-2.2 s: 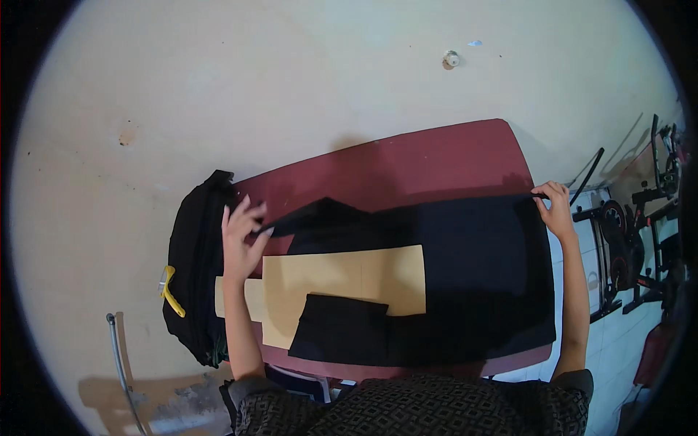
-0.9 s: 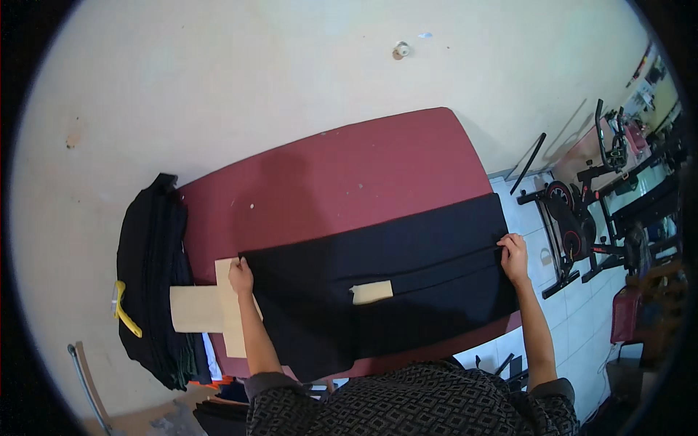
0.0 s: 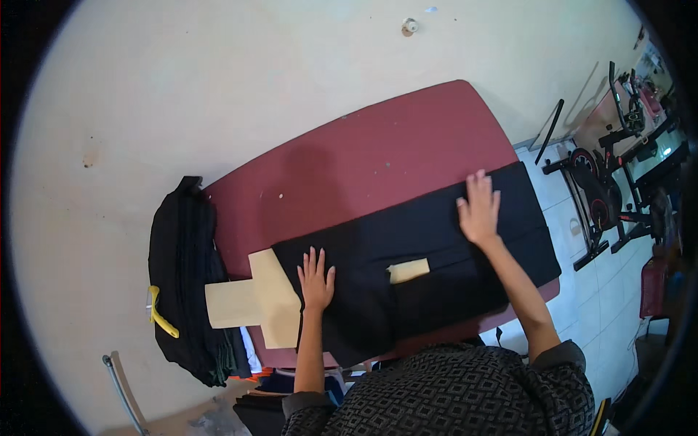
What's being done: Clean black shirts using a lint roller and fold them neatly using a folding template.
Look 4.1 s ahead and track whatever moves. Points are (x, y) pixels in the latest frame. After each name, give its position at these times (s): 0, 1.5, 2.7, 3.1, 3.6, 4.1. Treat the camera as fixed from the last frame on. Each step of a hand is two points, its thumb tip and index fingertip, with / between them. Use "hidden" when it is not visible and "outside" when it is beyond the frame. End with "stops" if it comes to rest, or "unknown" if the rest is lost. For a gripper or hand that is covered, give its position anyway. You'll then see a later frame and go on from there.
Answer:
black T-shirt: (409, 253) (386, 271) (410, 247) stops
cardboard folding template: (270, 300) (270, 300) (270, 300) (270, 300) (254, 299) (136, 291)
left hand: (333, 269)/(321, 251) (302, 326)/(302, 326) (303, 306)/(295, 301) (260, 339)/(259, 337) (244, 333)/(239, 323) (114, 346)/(112, 339)
right hand: (460, 204)/(470, 180) (386, 324)/(383, 319) (399, 277)/(405, 267) (464, 291)/(480, 279) stops

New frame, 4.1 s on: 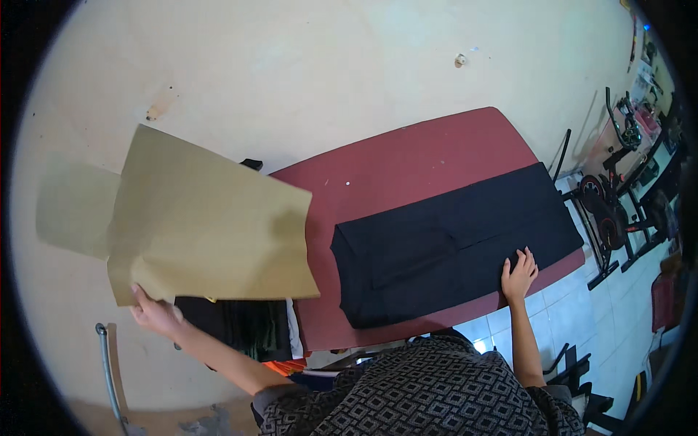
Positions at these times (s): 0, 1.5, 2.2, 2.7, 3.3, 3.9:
black T-shirt: (453, 249) (453, 249) (464, 243) (464, 249) (426, 262) (409, 270)
cardboard folding template: (196, 223) (364, 179) stops
left hand: (135, 283)/(135, 276) (393, 257)/(384, 250) (529, 180)/(527, 169) (459, 165)/(464, 164) (400, 215)/(397, 216) (346, 236)/(342, 241)
right hand: (509, 261)/(520, 251) (559, 254)/(567, 243) (567, 263)/(574, 257) (523, 272)/(526, 264) (423, 317)/(421, 312) (375, 336)/(372, 330)

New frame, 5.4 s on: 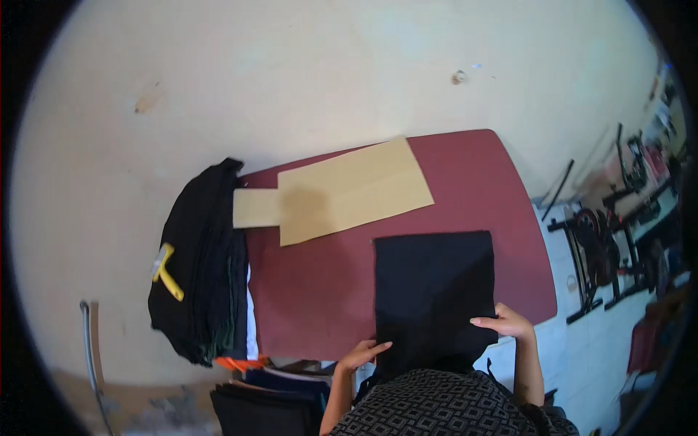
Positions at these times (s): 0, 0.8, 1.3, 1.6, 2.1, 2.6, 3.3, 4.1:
black T-shirt: (434, 300) (343, 412) (267, 431) (253, 425) stops
yellow lint roller: (166, 272) (166, 272) (166, 272) (166, 272) (163, 275) (256, 245) (360, 218) (354, 213)
black T-shirt: (188, 251) (188, 251) (188, 251) (188, 251) (188, 251) (188, 251) (188, 251) (175, 244)
left hand: (392, 342)/(382, 349) outside outside (275, 428)/(259, 432) (275, 424)/(258, 429) (266, 425)/(254, 428) (193, 311)/(185, 306) (151, 297)/(156, 300)
right hand: (475, 321)/(496, 327) (354, 358)/(342, 349) (214, 394)/(226, 401) (279, 419)/(263, 410) (178, 287)/(177, 273) (279, 268)/(285, 258) (380, 242)/(386, 235) (212, 250)/(202, 228)

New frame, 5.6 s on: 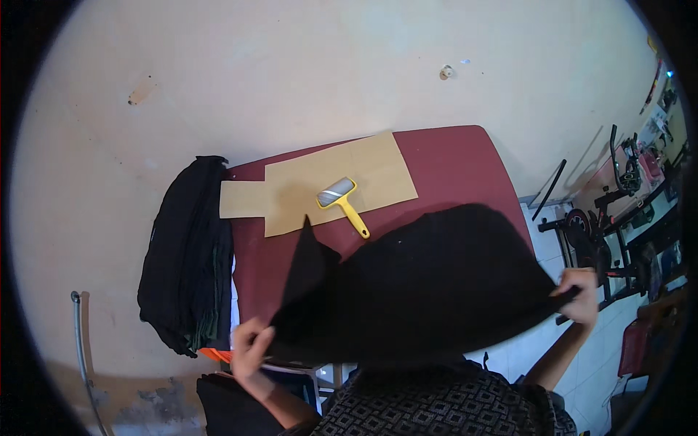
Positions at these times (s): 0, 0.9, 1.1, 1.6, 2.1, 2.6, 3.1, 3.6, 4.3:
cardboard folding template: (327, 187) (327, 187) (327, 187) (327, 187) (327, 187) (294, 158) (137, 199) (178, 232) (178, 232)
yellow lint roller: (344, 204) (334, 200) (267, 205) (131, 280) (147, 279) (142, 282) (108, 324) (119, 269) (158, 247)
black T-shirt: (420, 294) (407, 283) stops
left hand: (271, 328)/(269, 336) (352, 218)/(342, 219) (293, 234)/(282, 233) (150, 286)/(151, 291) (167, 289)/(167, 293) (166, 288)/(167, 293) (132, 329)/(135, 333) (144, 277)/(145, 280) (209, 268)/(202, 267)
right hand: (547, 304)/(557, 296) (431, 294)/(432, 289) (398, 261)/(398, 252) (347, 224)/(347, 210) (329, 239)/(330, 221) (292, 173)/(306, 154) (163, 224)/(155, 205) (210, 269)/(196, 257) (474, 295)/(480, 283)

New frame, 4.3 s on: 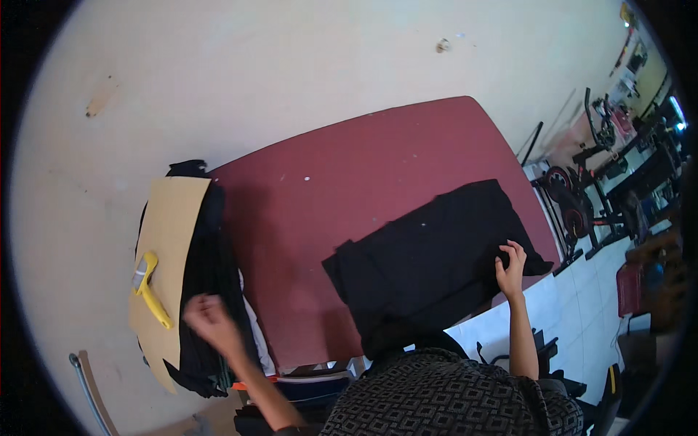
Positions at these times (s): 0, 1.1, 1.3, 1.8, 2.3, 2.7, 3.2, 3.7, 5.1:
black T-shirt: (431, 262) (438, 261) (438, 269) (480, 215) (552, 159) (509, 51) (313, 15) (284, 118) (492, 195)
left hand: (218, 300)/(209, 301) (368, 248)/(363, 235) (374, 253)/(369, 243) (272, 205)/(248, 226) (507, 180)/(488, 158) unknown
right hand: (500, 259)/(503, 248) (490, 221)/(493, 214) (503, 241)/(510, 234) (585, 121)/(584, 111) (642, 63)/(636, 47) unknown

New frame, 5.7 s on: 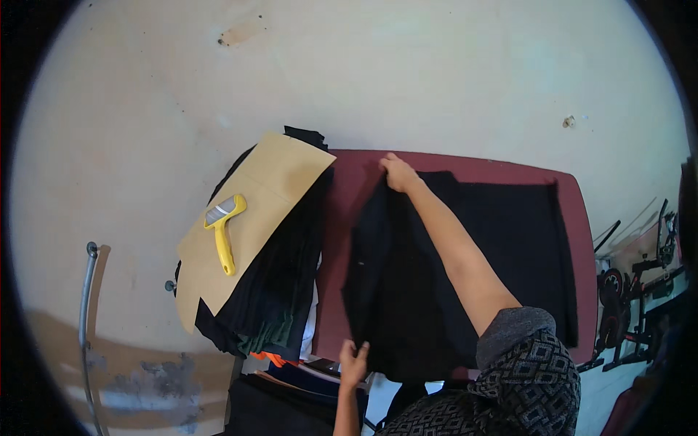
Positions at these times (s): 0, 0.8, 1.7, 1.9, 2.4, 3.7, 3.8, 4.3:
black T-shirt: (453, 272) (451, 266) (479, 276) (487, 284) (486, 281) (483, 268) (480, 270) (471, 280)
left hand: (367, 343)/(361, 345) (371, 330)/(353, 313) (410, 333)/(394, 318) (414, 342)/(399, 328) (442, 216)/(442, 205) (399, 306)/(376, 292) (399, 320)/(375, 307) (388, 314)/(368, 301)
right hand: (392, 174)/(384, 168) (558, 294)/(566, 281) (562, 331)/(569, 316) (563, 348)/(572, 334) (563, 357)/(571, 343) (557, 288)/(567, 280) (559, 307)/(569, 297) unknown

